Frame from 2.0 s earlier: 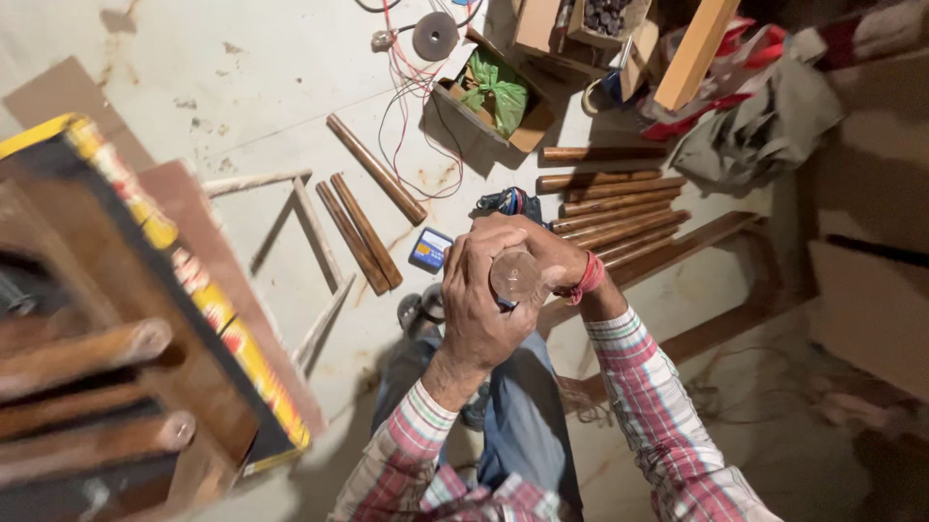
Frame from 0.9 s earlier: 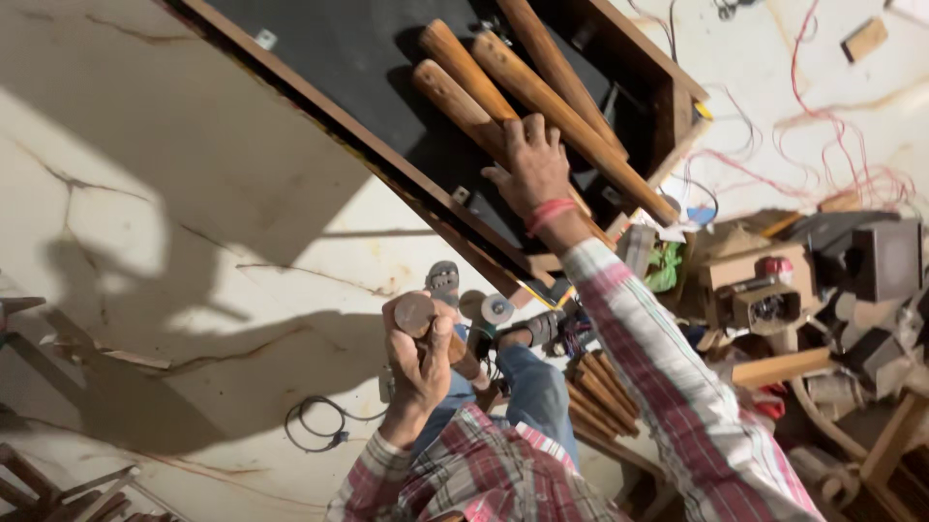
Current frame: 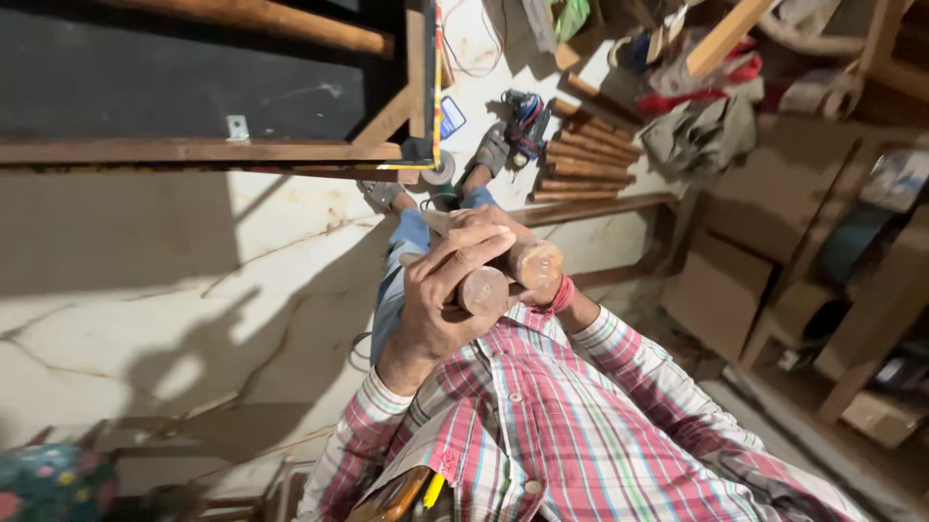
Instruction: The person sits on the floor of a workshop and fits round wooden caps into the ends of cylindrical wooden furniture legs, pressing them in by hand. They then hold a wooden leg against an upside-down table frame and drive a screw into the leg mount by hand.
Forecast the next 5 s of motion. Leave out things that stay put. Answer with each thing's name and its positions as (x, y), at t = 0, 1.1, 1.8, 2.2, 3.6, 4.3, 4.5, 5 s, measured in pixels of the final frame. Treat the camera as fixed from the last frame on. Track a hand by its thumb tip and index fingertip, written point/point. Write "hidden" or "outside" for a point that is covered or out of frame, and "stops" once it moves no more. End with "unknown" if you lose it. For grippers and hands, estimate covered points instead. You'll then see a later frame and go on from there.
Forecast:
tapered wooden leg: (478, 286) (357, 253) (312, 289) (345, 267) (468, 256) (493, 222) (508, 213) (527, 205)
tapered wooden leg: (515, 251) (425, 175) (316, 66) stops
tapered wooden leg: (239, 13) (239, 13) outside (462, 146) (577, 225) (602, 146) (609, 131) (609, 131)
left hand: (512, 289)/(507, 234) (413, 224)/(337, 193) (338, 265)/(258, 244) (396, 251)/(321, 203) (533, 245)/(519, 191) (541, 222)/(526, 189) (555, 214)/(544, 181) (570, 183)/(536, 157)
right hand: (484, 293)/(465, 230) (407, 206)/(397, 147) outside (467, 153)/(427, 110) (558, 212)/(569, 178) (617, 147)/(623, 142) (638, 170)/(641, 170) (556, 225)/(537, 187)

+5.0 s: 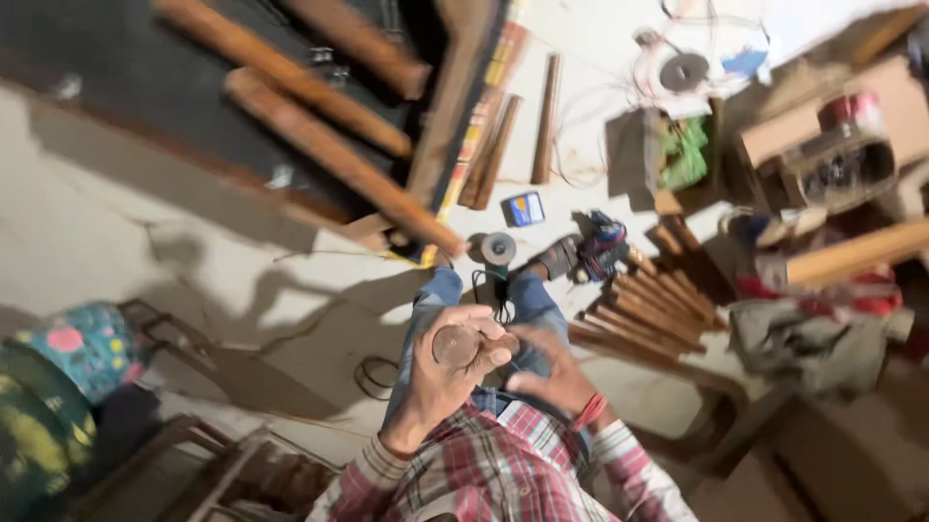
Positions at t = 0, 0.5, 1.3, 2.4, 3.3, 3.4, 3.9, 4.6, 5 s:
tapered wooden leg: (466, 347) (347, 219) (221, 97) (221, 97) (107, 59) (100, 52) outside outside outside
dark metal bolt: outside outside outside outside outside outside outside outside (244, 57)
left hand: (499, 352)/(484, 312) (256, 285)/(261, 258) (14, 233)/(78, 192) (141, 110)/(128, 70) (28, 35)/(30, 9) (16, 31)/outside outside outside outside
right hand: (512, 374)/(517, 328) (354, 305)/(375, 273) (167, 229)/(117, 209) (273, 170)/(271, 154) (196, 158)/(213, 166) (189, 154)/(207, 163) (163, 111)/(164, 98) (266, 5)/outside (88, 26)/outside

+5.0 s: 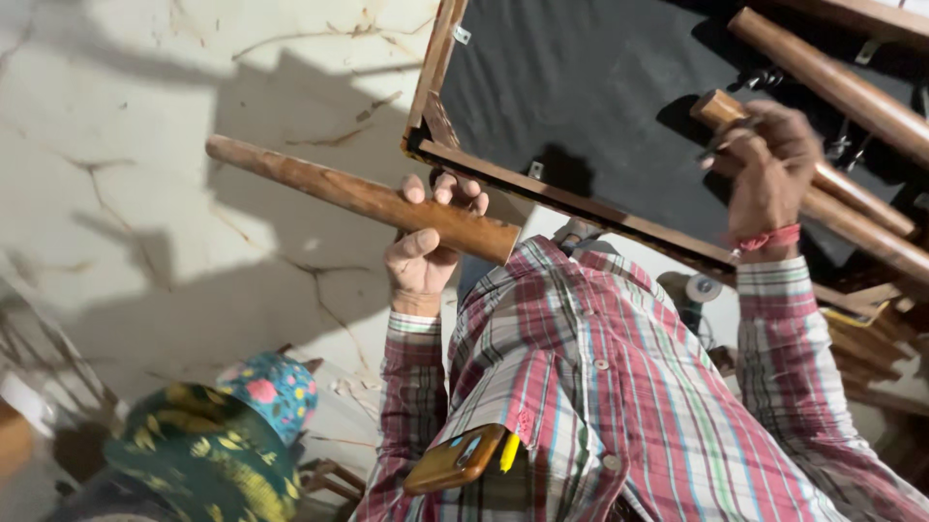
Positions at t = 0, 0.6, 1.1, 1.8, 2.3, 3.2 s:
tapered wooden leg: (370, 200) (218, 85) (352, 65) outside outside outside
dark metal bolt: (723, 145) (601, 127) (480, 110) (522, 105) (478, 91) outside
left hand: (436, 241)/(417, 202) (317, 166)/(303, 134) (326, 55)/(366, 46) outside outside outside
right hand: (742, 140)/(743, 118) (393, 198)/(403, 167) (455, 118)/(475, 82) (535, 104)/(543, 99) (487, 100)/(498, 101) (507, 12)/(519, 15)

